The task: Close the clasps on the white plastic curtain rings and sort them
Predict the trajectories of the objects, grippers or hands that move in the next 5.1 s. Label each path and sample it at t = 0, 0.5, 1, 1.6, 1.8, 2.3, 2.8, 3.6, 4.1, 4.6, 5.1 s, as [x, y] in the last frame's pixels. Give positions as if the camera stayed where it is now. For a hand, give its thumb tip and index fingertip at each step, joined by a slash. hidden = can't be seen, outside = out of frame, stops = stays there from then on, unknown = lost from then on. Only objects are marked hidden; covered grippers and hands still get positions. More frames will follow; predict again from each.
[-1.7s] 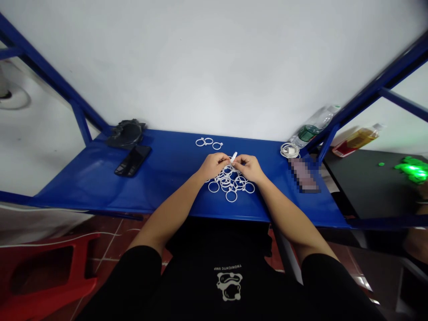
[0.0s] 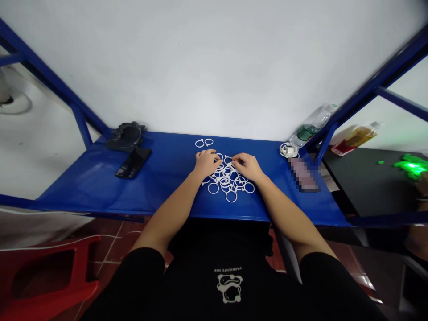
white plastic curtain ring: [219, 157] [221, 157] [221, 158] [218, 157] [217, 156] [216, 157] [227, 152] [229, 157] stops
white plastic curtain ring: [209, 142] [209, 142] [209, 142] [209, 142] [209, 142] [209, 142] [209, 142] [209, 142] [211, 142] [222, 148] [222, 148]
white plastic curtain ring: [199, 144] [199, 144] [199, 144] [199, 144] [199, 144] [199, 144] [199, 144] [199, 144] [200, 144] [210, 149] [221, 154]
left hand: [222, 160]/[220, 161] [224, 163]/[221, 158] [222, 161]/[220, 161] [220, 159]/[218, 158] [220, 159]/[217, 156] [220, 159]/[216, 159] [224, 155]/[226, 156] [229, 161]/[230, 162] [214, 155]/[211, 149] [211, 151]/[214, 147] [222, 152]/[225, 152]

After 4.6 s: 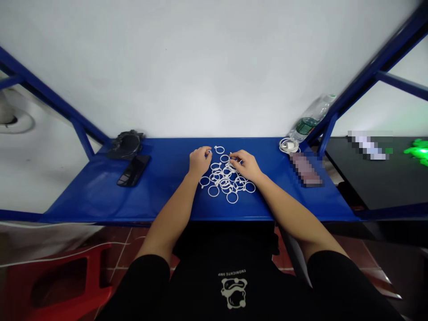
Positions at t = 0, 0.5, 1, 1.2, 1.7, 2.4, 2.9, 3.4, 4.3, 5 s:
white plastic curtain ring: [219, 150] [219, 150] [217, 150] [217, 151] [215, 155] [213, 160] [217, 160] [219, 151] [230, 154] hidden
white plastic curtain ring: [207, 151] [219, 156] [227, 157] [227, 157] [228, 155] [224, 158] [224, 158] [224, 158] hidden hidden
left hand: [210, 154]/[212, 149] [220, 154]/[223, 154] [221, 158]/[221, 153] [219, 159]/[218, 159] [219, 158]/[219, 157] [208, 157]/[213, 153] [214, 160]/[218, 156] [216, 156]/[218, 157] [224, 159]/[226, 160] [229, 167]/[226, 159]
right hand: [231, 161]/[228, 158] [230, 160]/[228, 157] [233, 155]/[232, 160] [234, 154]/[233, 161] [235, 152]/[237, 160] [232, 157]/[234, 165] [231, 160]/[231, 164] [230, 160]/[230, 162] [230, 159]/[230, 161] [227, 164]/[225, 158]

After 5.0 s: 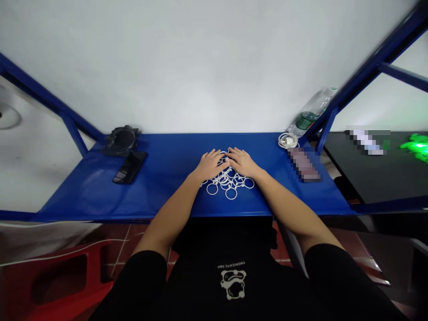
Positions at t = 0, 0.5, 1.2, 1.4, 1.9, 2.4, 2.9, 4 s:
white plastic curtain ring: hidden hidden hidden hidden [224, 158] [227, 158] [228, 164] [217, 135]
left hand: [227, 163]/[225, 155] [226, 162]/[226, 164] [226, 162]/[226, 160] [227, 162]/[227, 155] [222, 159]/[225, 159] [224, 159]/[228, 159] [228, 163]/[230, 164] [224, 164]/[224, 161]
right hand: [225, 160]/[223, 154] [229, 157]/[227, 153] [233, 157]/[230, 157] [232, 152]/[229, 153] [228, 157]/[225, 156] [232, 159]/[227, 157] [236, 158]/[232, 161] [229, 163]/[227, 161]

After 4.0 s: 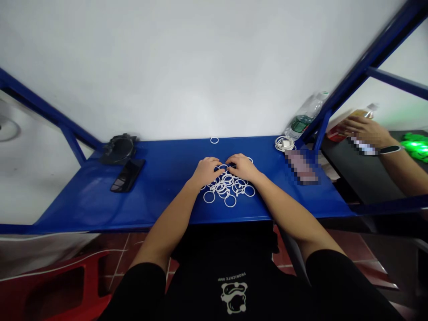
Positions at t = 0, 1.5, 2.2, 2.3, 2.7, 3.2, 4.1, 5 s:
white plastic curtain ring: [223, 167] [219, 166] [220, 163] [220, 162] [201, 148] [200, 145] [206, 148] [205, 144]
white plastic curtain ring: hidden [248, 161] [248, 161] [248, 161] [248, 161] [248, 161] [244, 159] [239, 161]
left hand: [222, 169]/[222, 166] [218, 165]/[220, 163] [218, 163]/[222, 163] [219, 162]/[222, 162] [205, 156]/[207, 152] [209, 158]/[209, 153] [211, 158]/[212, 154] [215, 159]/[212, 154]
right hand: [228, 168]/[225, 166] [224, 164]/[221, 166] [226, 161]/[221, 163] [227, 160]/[222, 160] [238, 155]/[236, 152] [255, 157]/[253, 155] [243, 160]/[246, 162] [237, 165]/[239, 165]

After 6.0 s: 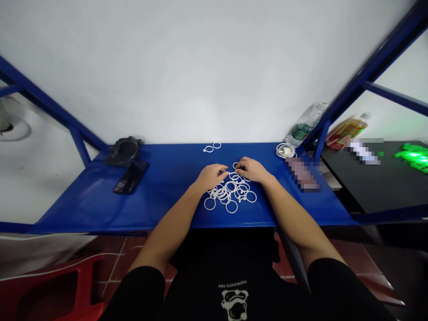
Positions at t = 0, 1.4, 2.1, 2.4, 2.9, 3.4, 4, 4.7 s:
white plastic curtain ring: [237, 166] [228, 174] [210, 151] [214, 155] stops
left hand: [227, 173]/[228, 169] [232, 177]/[229, 180] [216, 162]/[212, 152] [217, 163]/[214, 157] [225, 169]/[224, 167] [225, 174]/[225, 170] [227, 172]/[228, 166] [229, 175]/[233, 170]
right hand: [236, 170]/[235, 170] [234, 173]/[230, 175] [230, 172]/[224, 171] [229, 173]/[224, 174] [230, 170]/[224, 166] [230, 173]/[225, 172] [231, 169]/[226, 162] [231, 167]/[231, 168]

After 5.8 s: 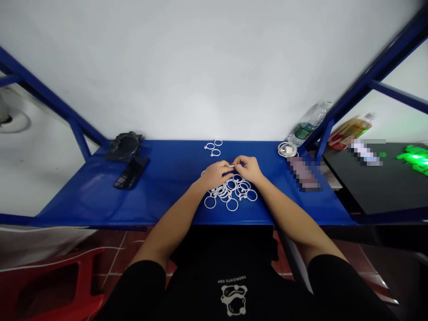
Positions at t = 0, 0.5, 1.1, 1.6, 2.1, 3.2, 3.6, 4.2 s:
white plastic curtain ring: [229, 167] [195, 151] [200, 154] [200, 154] [200, 154] [200, 154] [200, 154] hidden
white plastic curtain ring: hidden hidden [238, 169] [225, 166] [221, 167] [226, 150] stops
white plastic curtain ring: hidden hidden hidden hidden hidden [211, 173] [214, 166] [208, 161]
left hand: [232, 174]/[236, 171] [208, 156]/[205, 155] [226, 166]/[227, 160] [225, 167]/[228, 164] [220, 167]/[224, 167] [211, 171]/[213, 171] [217, 162]/[220, 162] [212, 148]/[209, 153]
right hand: [236, 165]/[233, 166] [238, 167]/[234, 161] [238, 166]/[237, 167] [228, 168]/[228, 169] [227, 170]/[223, 171] [239, 177]/[236, 178] [235, 168]/[237, 165] [237, 163]/[232, 164]

